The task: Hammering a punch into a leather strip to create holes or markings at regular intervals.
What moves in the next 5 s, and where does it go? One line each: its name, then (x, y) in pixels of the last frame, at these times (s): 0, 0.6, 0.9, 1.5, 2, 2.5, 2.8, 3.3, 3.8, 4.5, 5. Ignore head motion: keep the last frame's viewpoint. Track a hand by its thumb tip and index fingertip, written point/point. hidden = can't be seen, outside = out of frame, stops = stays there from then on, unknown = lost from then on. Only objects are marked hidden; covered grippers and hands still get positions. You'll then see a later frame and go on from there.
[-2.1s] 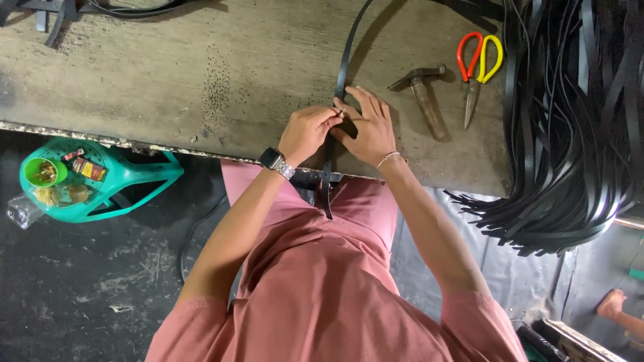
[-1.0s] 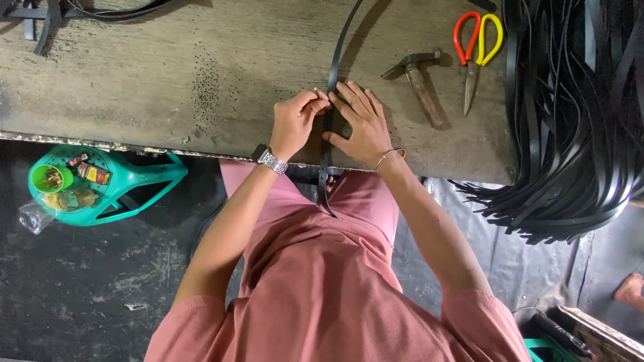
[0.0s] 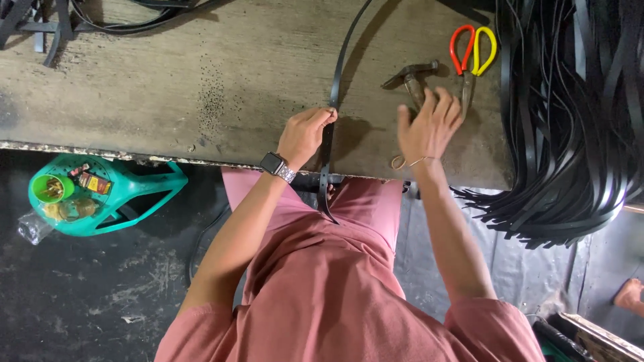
hammer with wooden handle: (419, 94) (368, 127) (499, 160) (375, 131) (391, 131) (432, 98) (432, 98) (432, 98) (432, 98) (432, 98) (393, 122)
left hand: (331, 117)/(334, 118) (332, 119)/(332, 124) (331, 122)/(336, 121) (336, 124)/(338, 122) (337, 122)/(338, 121) (341, 119)/(340, 118) (324, 101)/(327, 109) (326, 103)/(325, 106) (329, 105)/(330, 108) (335, 117)/(338, 117) (337, 120)/(334, 123)
right hand: (401, 111)/(421, 92) (359, 146)/(381, 153) (377, 157)/(398, 164) (372, 151)/(390, 155) (385, 148)/(402, 156) (354, 129)/(360, 100) (329, 133)/(333, 105) (326, 145)/(332, 108) (326, 145)/(332, 106) (408, 106)/(438, 88) (380, 138)/(402, 137)

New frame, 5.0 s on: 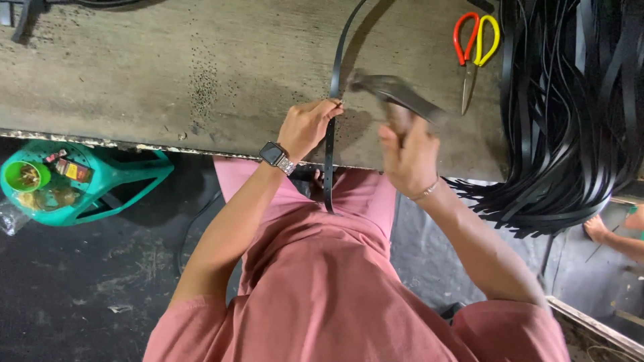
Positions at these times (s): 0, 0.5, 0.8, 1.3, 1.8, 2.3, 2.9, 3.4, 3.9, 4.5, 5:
hammer with wooden handle: (399, 113) (365, 128) (437, 87) (433, 86) (433, 86) (433, 86) (437, 83) (441, 102) (439, 87) (433, 86) (433, 86)
thin metal punch: (339, 105) (336, 112) (339, 105) (335, 102) (326, 82) (332, 80) (344, 94) (342, 96) (346, 95) (301, 60) (306, 83)
long black leather strip: (335, 82) (335, 82) (335, 82) (337, 77) (339, 74) (341, 71) (340, 76) (340, 76) (340, 76) (343, 78) (336, 80)
left hand: (338, 108)/(335, 111) (335, 107)/(339, 108) (339, 108)/(338, 108) (336, 102)/(335, 104) (330, 81)/(331, 83) (335, 83)/(335, 88) (341, 97)/(343, 98) (341, 97)/(343, 98) (344, 100)/(343, 100) (305, 58)/(314, 65) (300, 85)/(301, 75)
right hand: (384, 129)/(405, 127) (372, 141)/(392, 148) (428, 96)/(445, 93) (328, 120)/(331, 93) (324, 124)/(335, 85) (325, 126)/(335, 86) (425, 96)/(443, 92) (415, 126)/(427, 130) (431, 99)/(445, 101) (330, 113)/(338, 91) (341, 105)/(340, 88)

